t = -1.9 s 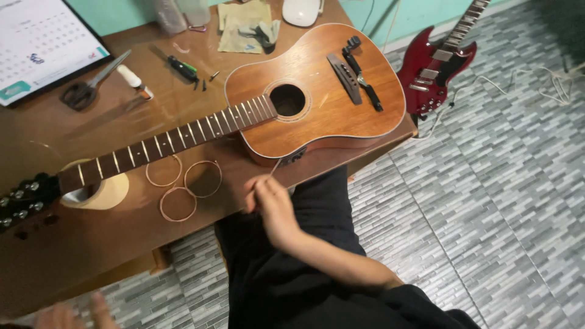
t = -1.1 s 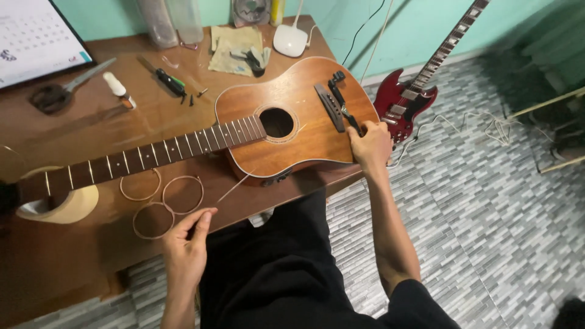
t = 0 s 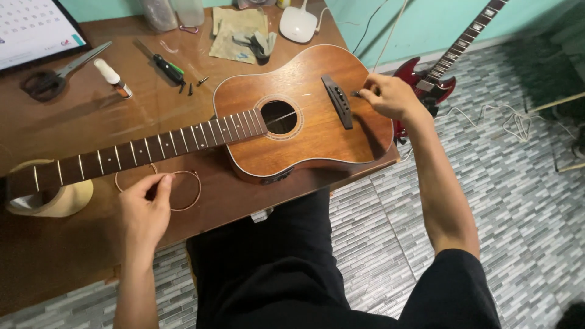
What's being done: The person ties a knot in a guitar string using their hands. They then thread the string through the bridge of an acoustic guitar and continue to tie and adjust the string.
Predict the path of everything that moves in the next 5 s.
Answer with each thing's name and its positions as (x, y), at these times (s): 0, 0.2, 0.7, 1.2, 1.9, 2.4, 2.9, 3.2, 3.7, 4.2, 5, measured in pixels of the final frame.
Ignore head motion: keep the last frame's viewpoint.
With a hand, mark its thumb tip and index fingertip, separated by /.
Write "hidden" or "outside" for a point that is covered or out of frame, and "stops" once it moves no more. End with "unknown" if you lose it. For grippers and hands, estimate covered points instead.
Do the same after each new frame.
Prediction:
thin guitar string: (206, 157) (273, 108) (271, 113) (269, 117) (271, 114) (272, 113) (273, 113) (282, 110) (290, 110) (307, 169) (204, 214)
black string winder tool: (388, 99) (385, 101) (394, 101) (389, 92) (388, 114) (380, 121) (377, 108) (365, 90) (360, 47) (218, 39) (265, 25)
left hand: (167, 179)/(173, 177) (192, 186)/(167, 167) (339, 108)/(347, 101) (341, 93)/(341, 93) (339, 94)/(344, 93) (340, 94)/(344, 93) (339, 96)/(343, 93) (337, 98)/(341, 96) (347, 104)/(347, 99) (363, 168)/(362, 170) (312, 201)/(314, 192)
right hand: (362, 93)/(365, 92) (357, 94)/(357, 92) (354, 95)/(362, 93) (357, 92)/(360, 87) (356, 107)/(359, 104) (353, 106)/(353, 101) (349, 100)/(351, 99) (351, 95)/(355, 93) (335, 53)/(342, 50) (209, 54)/(207, 61) (217, 33)/(231, 20)

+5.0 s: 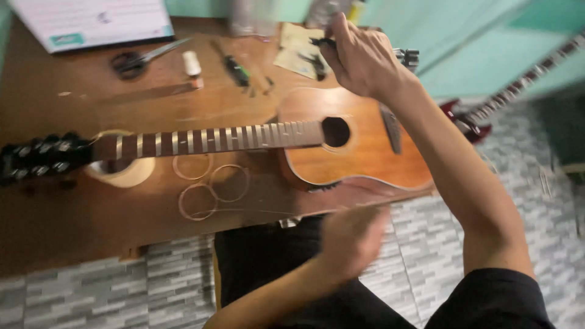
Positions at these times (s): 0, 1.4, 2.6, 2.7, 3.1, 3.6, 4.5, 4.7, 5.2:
thin guitar string: (265, 211) (369, 201) (356, 220) (355, 221) (342, 251) (336, 285) (346, 252) (345, 260) (342, 279)
black string winder tool: (367, 52) (396, 163) (381, 169) stops
left hand: (384, 220)/(388, 212) (350, 212)/(354, 206) (124, 240)/(133, 245) (124, 208)/(107, 232) (276, 194)/(290, 199) (350, 223)/(356, 228) (343, 237)/(347, 234) (341, 236)/(361, 217) (344, 239)/(352, 247)
right hand: (320, 51)/(333, 41) (355, 165)/(351, 155) unknown

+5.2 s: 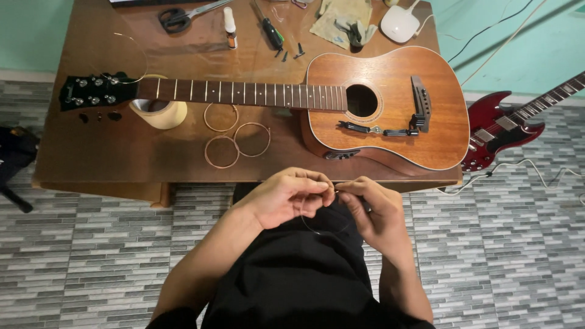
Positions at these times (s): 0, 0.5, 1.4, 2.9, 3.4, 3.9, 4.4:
thin guitar string: (318, 219) (322, 211) (325, 211) (310, 218) (315, 207) (326, 200) (325, 208)
left hand: (327, 184)/(334, 193) (331, 184)/(339, 181) (335, 183)/(337, 179) (323, 191)/(324, 190) (325, 184)/(328, 184) (335, 186)/(341, 181) (328, 179)/(330, 180)

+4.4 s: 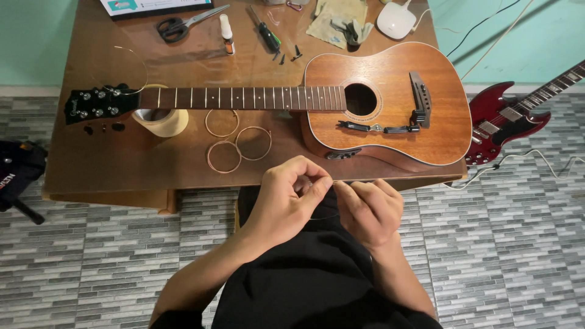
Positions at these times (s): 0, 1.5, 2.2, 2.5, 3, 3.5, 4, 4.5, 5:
thin guitar string: (324, 208) (331, 203) (330, 214) (333, 204) (332, 201) (333, 193) (335, 195) (335, 195) (321, 237)
left hand: (326, 180)/(328, 181) (334, 191)/(336, 190) (333, 196)/(334, 196) (333, 193)/(337, 194) (330, 187)/(328, 194) (329, 190)/(332, 187) (330, 192)/(338, 185) (318, 191)/(333, 182) (318, 217)/(328, 212)
right hand: (340, 183)/(336, 188) (339, 193)/(338, 192) (336, 202)/(336, 205) (337, 201)/(338, 201) (336, 191)/(342, 188) (346, 181)/(339, 186) (343, 181)/(339, 182) (340, 181)/(335, 181) (327, 217)/(329, 219)

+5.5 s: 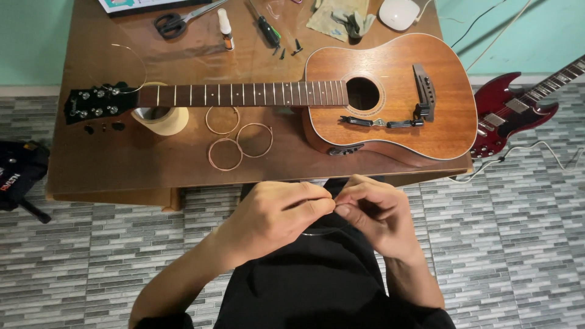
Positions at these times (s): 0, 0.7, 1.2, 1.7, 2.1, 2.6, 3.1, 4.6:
thin guitar string: (322, 227) (321, 230) (328, 203) (336, 195) (334, 204) (331, 195) (337, 204) (342, 195)
left hand: (327, 204)/(336, 206) (324, 203)/(328, 206) (328, 196)/(331, 197) (337, 201)/(332, 203) (332, 204)/(324, 206) (323, 199)/(317, 200) (334, 213)/(328, 202) (336, 205)/(330, 190)
right hand: (332, 207)/(335, 209) (339, 204)/(333, 200) (341, 193)/(337, 195) (340, 201)/(344, 196) (338, 199)/(336, 202) (333, 199)/(329, 202) (344, 212)/(354, 214) (349, 202)/(351, 203)

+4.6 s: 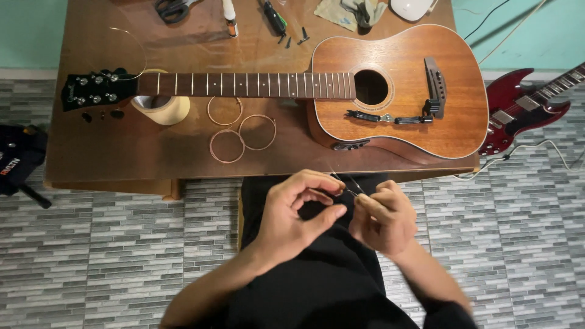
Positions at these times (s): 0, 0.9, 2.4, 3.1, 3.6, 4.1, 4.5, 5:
thin guitar string: (349, 194) (346, 203) (341, 202) (331, 206) (333, 207) (330, 219) (328, 222) (334, 211)
left hand: (344, 205)/(337, 189) (344, 204)/(345, 199) (335, 213)/(340, 205) (330, 185)/(329, 185) (336, 186)/(335, 191) (340, 189)/(336, 198) (344, 207)/(329, 197) (324, 210)/(335, 198)
right hand: (356, 201)/(358, 202) (352, 202)/(350, 199) (351, 204)/(350, 213) (344, 198)/(350, 191) (358, 194)/(345, 190) (348, 191)/(341, 188) (341, 197)/(333, 194) (347, 194)/(337, 194)

